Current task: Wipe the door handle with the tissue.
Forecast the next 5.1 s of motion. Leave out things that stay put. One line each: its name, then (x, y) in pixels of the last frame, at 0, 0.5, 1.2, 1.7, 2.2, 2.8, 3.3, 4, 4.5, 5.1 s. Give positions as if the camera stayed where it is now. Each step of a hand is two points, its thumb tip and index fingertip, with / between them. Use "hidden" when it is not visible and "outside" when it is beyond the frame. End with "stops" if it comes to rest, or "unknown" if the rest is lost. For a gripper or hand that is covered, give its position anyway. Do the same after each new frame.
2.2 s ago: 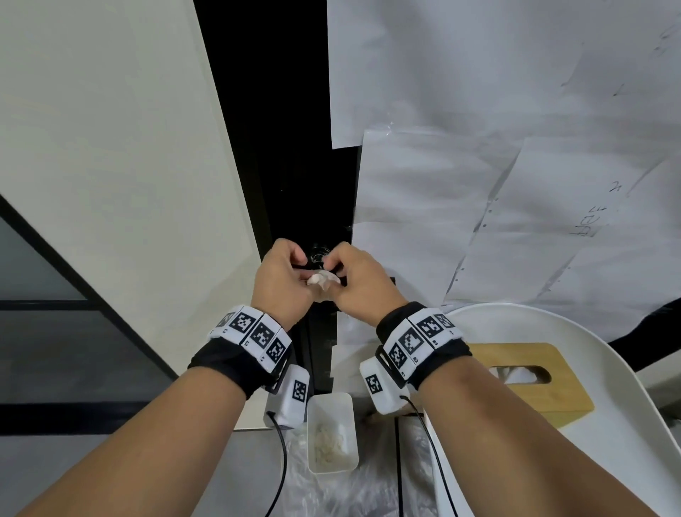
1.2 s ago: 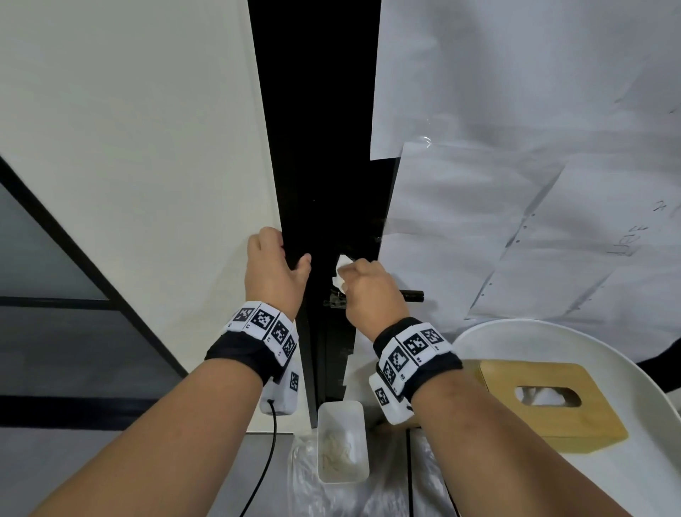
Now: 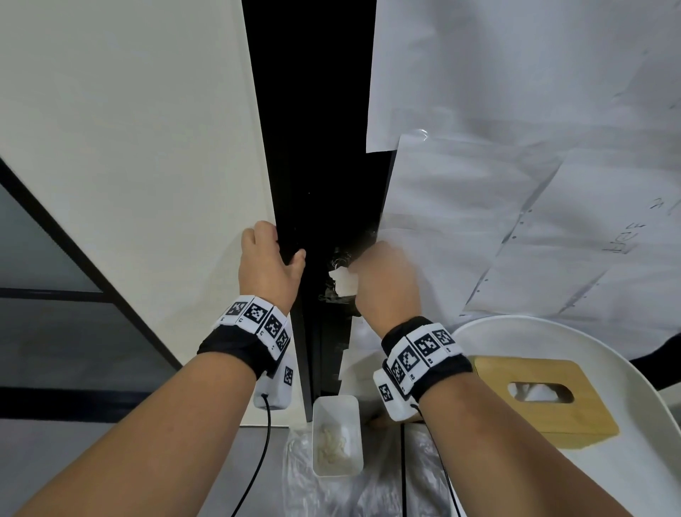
crumpled white tissue: (344, 280) (331, 270) (329, 286) (338, 283) (339, 285) (336, 287) (337, 290) (352, 292) (384, 294) (346, 279)
left hand: (301, 252)/(278, 242) (302, 252)/(279, 242) (301, 253)/(279, 243) (301, 253)/(277, 242) (301, 253)/(278, 243) (300, 254)/(277, 244) (301, 254)/(278, 245) (301, 255)/(278, 246) (301, 256)/(278, 247) (311, 263)/(312, 250)
right hand: (372, 283)/(353, 271) (352, 286)/(332, 261) (345, 299)/(327, 288) (364, 292)/(343, 276) (356, 283)/(349, 280) (361, 295)/(347, 285) (363, 301)/(342, 291) (382, 297)/(359, 287) (410, 297)/(389, 285) (367, 282)/(351, 265)

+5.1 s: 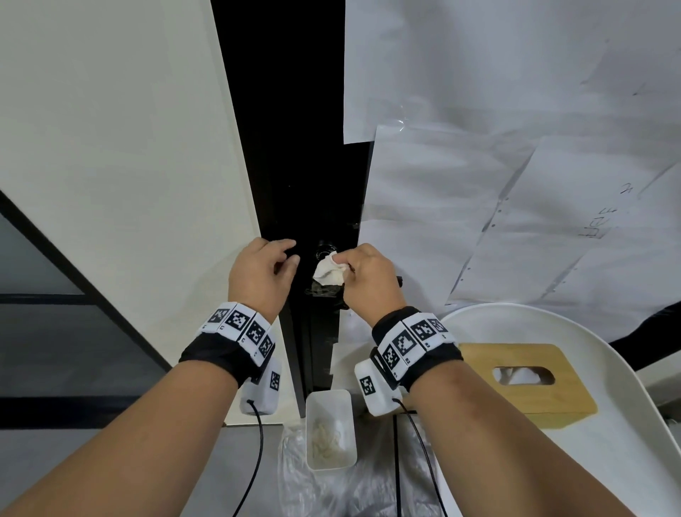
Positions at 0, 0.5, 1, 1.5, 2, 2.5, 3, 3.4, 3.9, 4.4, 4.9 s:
crumpled white tissue: (330, 271) (316, 269) (323, 274) (326, 271) (318, 268) (323, 271) (326, 288) (319, 289) (321, 314) (315, 286) (321, 274)
left hand: (294, 256)/(295, 244) (308, 264)/(308, 253) (289, 273)/(300, 270) (290, 267)/(297, 270) (301, 246)/(297, 267) (321, 279)/(302, 274) (317, 282)/(321, 269) (292, 266)/(305, 261) (309, 298)/(303, 302) (305, 269)/(313, 273) (316, 272)/(325, 266)
right hand: (351, 273)/(334, 257) (331, 263)/(327, 262) (366, 256)/(353, 253) (366, 250)/(353, 247) (335, 264)/(329, 259) (344, 258)/(337, 260) (346, 261)/(332, 263) (351, 268)/(336, 264) (347, 273)/(339, 276) (369, 285)/(348, 272) (368, 289)/(348, 273)

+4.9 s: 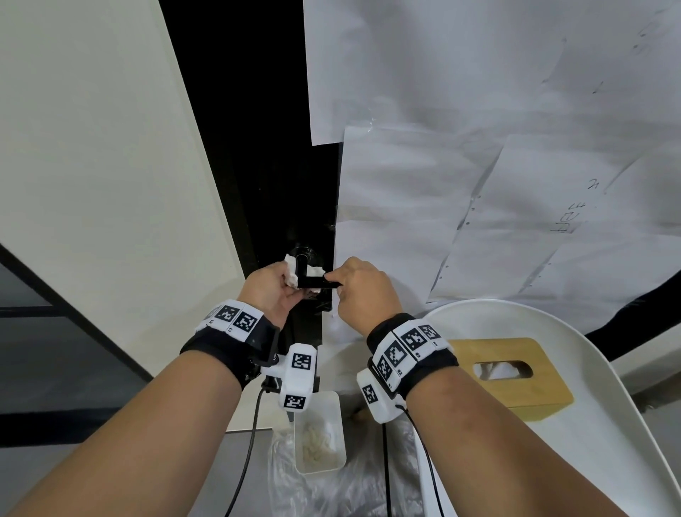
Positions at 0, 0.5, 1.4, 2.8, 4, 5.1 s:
crumpled white tissue: (298, 277) (305, 280) (306, 288) (312, 278) (322, 277) (320, 285)
left hand: (293, 275)/(303, 269) (305, 273)/(298, 270) (304, 270)/(297, 268) (301, 266)/(306, 272) (314, 279)/(312, 262) (303, 274)/(308, 268)
right hand: (344, 291)/(325, 275) (344, 288)/(324, 274) (359, 283)/(353, 284) (357, 284)/(351, 283) (351, 273)/(347, 257) (342, 291)/(336, 283)

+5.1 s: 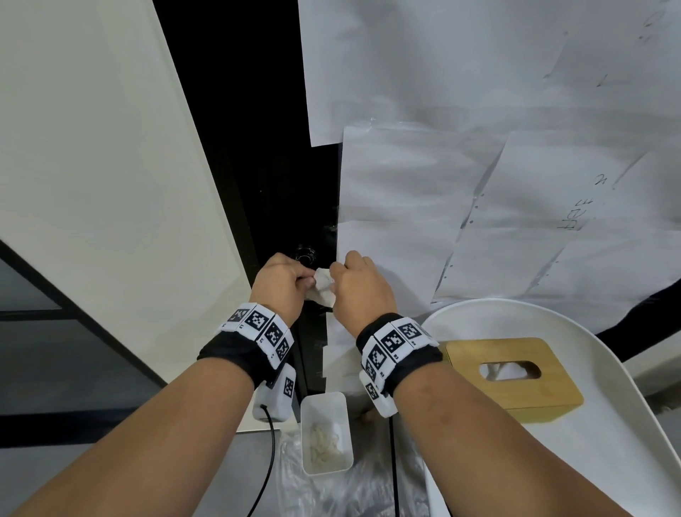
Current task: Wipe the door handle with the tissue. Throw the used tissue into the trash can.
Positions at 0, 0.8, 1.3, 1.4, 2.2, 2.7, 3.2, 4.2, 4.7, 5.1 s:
crumpled white tissue: (322, 286) (362, 285) (365, 291) (364, 291) (336, 303) (340, 279) (337, 278) (338, 290) (343, 308) (341, 346)
left hand: (306, 275)/(311, 269) (306, 274)/(309, 268) (305, 278)/(314, 275) (305, 277)/(314, 274) (308, 275)/(313, 271) (309, 275)/(312, 271) (309, 274)/(312, 269) (326, 279)/(328, 279) (333, 299)/(333, 295) (328, 342)/(327, 334)
right hand: (345, 291)/(338, 284) (385, 284)/(376, 282) (382, 282)/(374, 294) (381, 285)/(374, 300) (344, 304)/(339, 299) (363, 285)/(354, 286) (354, 288)/(348, 286) (356, 288)/(351, 284) (365, 308)/(356, 300) (362, 344)/(349, 334)

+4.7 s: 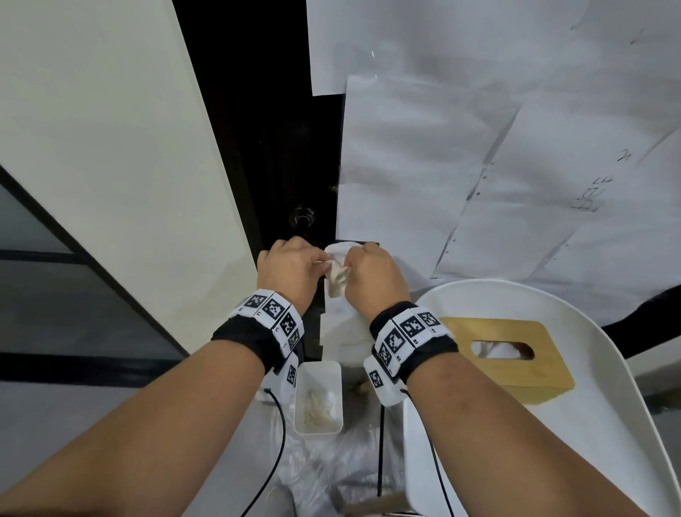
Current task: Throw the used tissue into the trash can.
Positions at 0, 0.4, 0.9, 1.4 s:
crumpled white tissue: (336, 271) (333, 309) (320, 349) (319, 384)
left hand: (327, 261)/(328, 257) (321, 304)/(320, 297) (308, 344)/(310, 339) (304, 379)/(309, 380)
right hand: (358, 272)/(351, 264) (353, 308)/(341, 298) (335, 347)/(327, 344) (332, 384)/(324, 379)

